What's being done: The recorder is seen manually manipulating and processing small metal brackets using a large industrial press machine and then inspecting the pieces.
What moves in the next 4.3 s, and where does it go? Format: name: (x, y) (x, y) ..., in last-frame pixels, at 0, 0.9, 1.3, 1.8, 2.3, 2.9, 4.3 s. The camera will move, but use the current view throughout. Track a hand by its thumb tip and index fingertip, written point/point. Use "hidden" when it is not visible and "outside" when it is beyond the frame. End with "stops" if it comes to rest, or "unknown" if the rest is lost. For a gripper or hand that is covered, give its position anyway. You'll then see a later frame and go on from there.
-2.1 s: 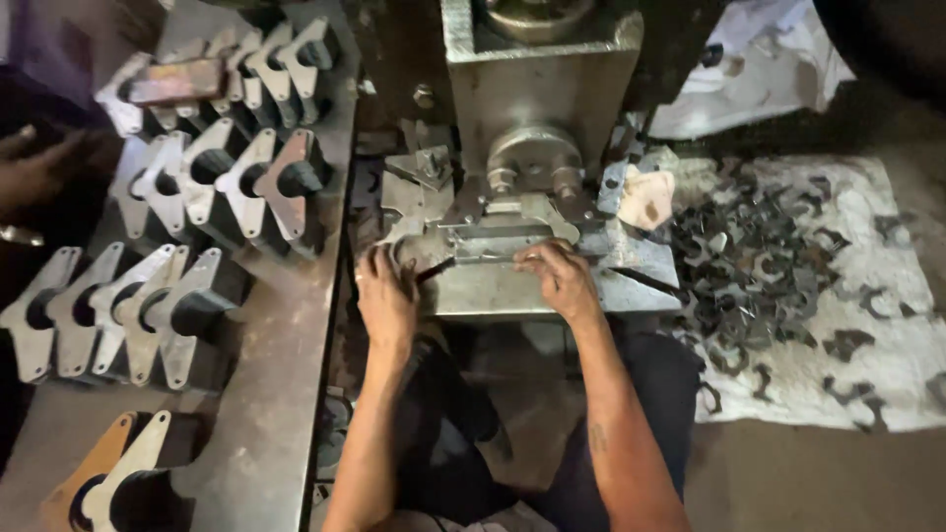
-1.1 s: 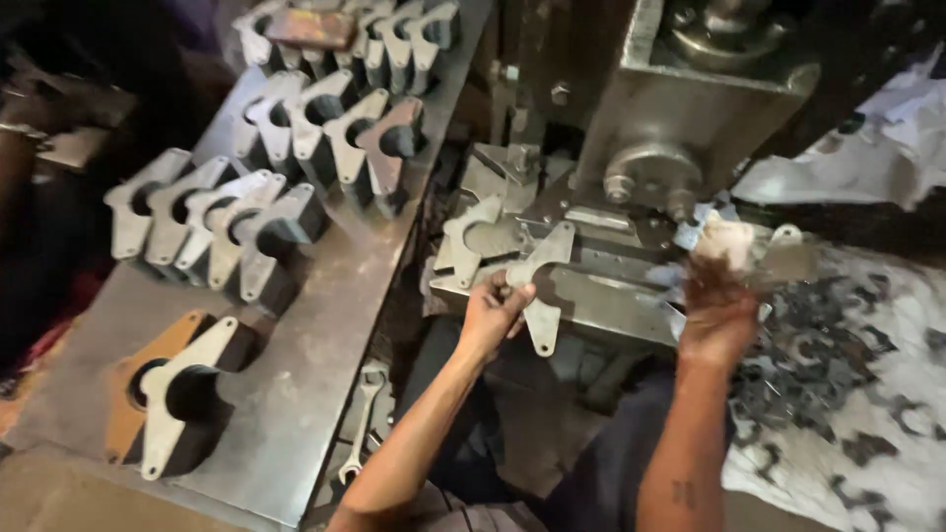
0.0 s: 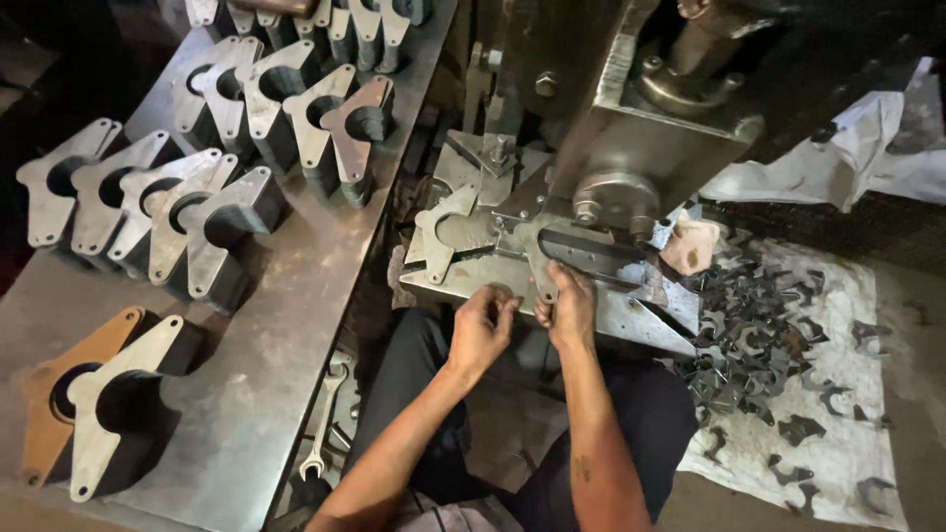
grey metal bracket: (531, 245) (562, 273) (603, 245) (614, 239) (603, 255) hidden hidden
grey metal bracket: (432, 229) (432, 229) (432, 229) (454, 215) (445, 210) (512, 266) (553, 254)
left hand: (513, 304)/(507, 299) (534, 288)/(549, 278) (497, 285)/(506, 273) (445, 239)/(420, 228) (437, 228)/(417, 228) (513, 273)/(505, 277) (536, 271)/(539, 243)
right hand: (559, 265)/(542, 278) (573, 291)/(565, 294) (594, 300)/(578, 294) (594, 288)/(585, 277) (593, 272)/(628, 247) (685, 291)/(643, 273) (586, 271)/(568, 279)

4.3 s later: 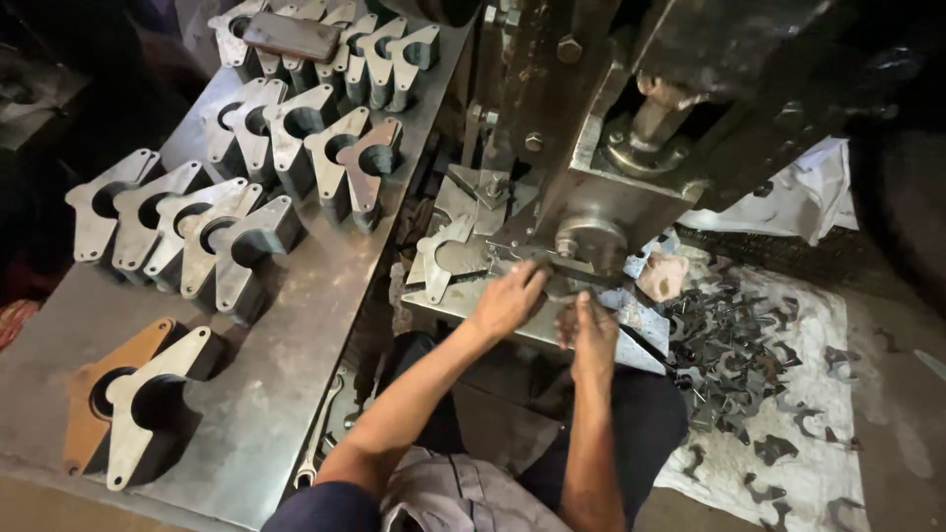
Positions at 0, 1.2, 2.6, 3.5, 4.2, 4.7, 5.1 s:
grey metal bracket: (554, 278) (589, 265) hidden hidden hidden hidden hidden
grey metal bracket: (432, 253) (454, 239) (517, 275) (537, 274) (554, 295) (586, 268) (581, 265)
grey metal bracket: hidden hidden (428, 257) (428, 257) (428, 257) (428, 257) (442, 244)
left hand: (537, 293)/(542, 266) (447, 261)/(420, 248) (518, 273)/(503, 283) (519, 322)/(512, 289) (528, 301)/(539, 292) (496, 322)/(509, 315) (432, 255)/(408, 245)
right hand: (585, 295)/(568, 302) (568, 305)/(557, 300) (530, 298)/(520, 311) (588, 298)/(546, 309) (553, 332)/(545, 329) (574, 313)/(559, 299) (567, 304)/(557, 299)

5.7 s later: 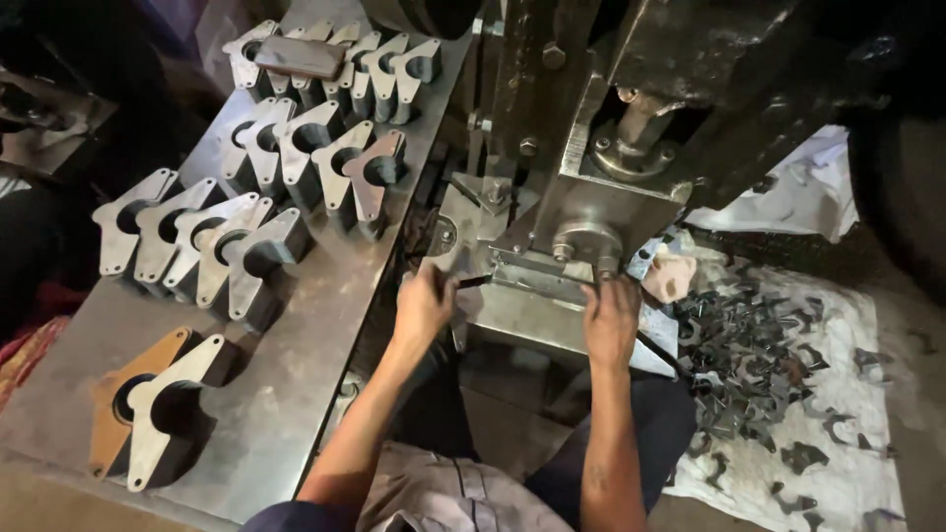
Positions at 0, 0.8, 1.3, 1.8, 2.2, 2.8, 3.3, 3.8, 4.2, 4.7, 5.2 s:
grey metal bracket: (440, 278) (522, 264) (533, 273) (553, 299) (583, 262) (595, 264) (601, 275) hidden hidden hidden hidden
stack of metal brackets: (166, 411) (166, 411) (166, 411) (166, 411) (166, 411) (166, 411) (166, 411) (166, 411) (166, 411) (208, 418) (261, 439)
pale grey metal bracket: (151, 399) (151, 399) (151, 399) (151, 399) (151, 399) (151, 399) (151, 399) (151, 399) (151, 399) (196, 411) (262, 431)
left hand: (447, 277)/(437, 272) (520, 253)/(510, 265) (506, 315)/(500, 297) (530, 272)/(531, 270) (528, 316)/(538, 306) (515, 313)/(520, 311) (464, 388)/(469, 380) (279, 472)/(258, 447) (173, 506)/(96, 520) (212, 526)/(142, 505) (238, 436)/(182, 425)
right hand: (585, 287)/(606, 270) (533, 287)/(529, 298) (591, 284)/(550, 296) (584, 312)/(565, 294) (580, 303)/(564, 287) (588, 300)/(570, 283) (607, 291)/(609, 275) (569, 324)/(561, 326) (240, 468)/(225, 435) (196, 460)/(210, 436) (292, 458)/(299, 428)

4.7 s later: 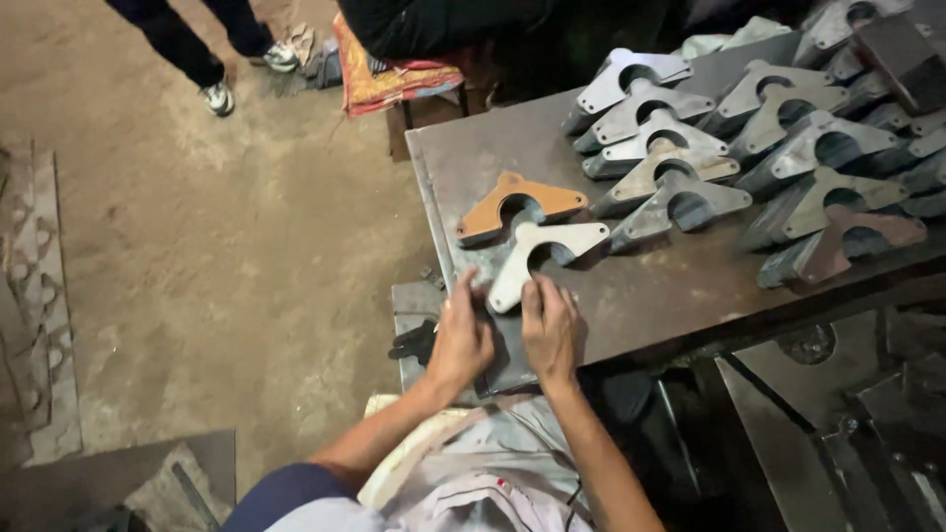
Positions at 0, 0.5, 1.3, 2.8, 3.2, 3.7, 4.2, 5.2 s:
stack of metal brackets: (538, 256) (560, 315) (588, 300) (781, 340) (773, 325) (806, 332) stops
pale grey metal bracket: (534, 241) (560, 307) (586, 292) (779, 334) (769, 313) (840, 430) (843, 419) (866, 465)
left hand: (478, 322)/(473, 266) (579, 310)/(552, 256) (599, 305)/(607, 264) (821, 343)/(804, 310) (811, 308)/(808, 302) (840, 422)/(799, 419) (745, 456)/(737, 451) (851, 456)/(883, 454)
right hand: (529, 283)/(533, 271) (582, 362)/(591, 342) (576, 362)/(563, 341) (719, 400)/(701, 380) (709, 440)/(690, 413) (828, 464)/(805, 458) (840, 448)/(819, 443) (887, 521)/(865, 486)

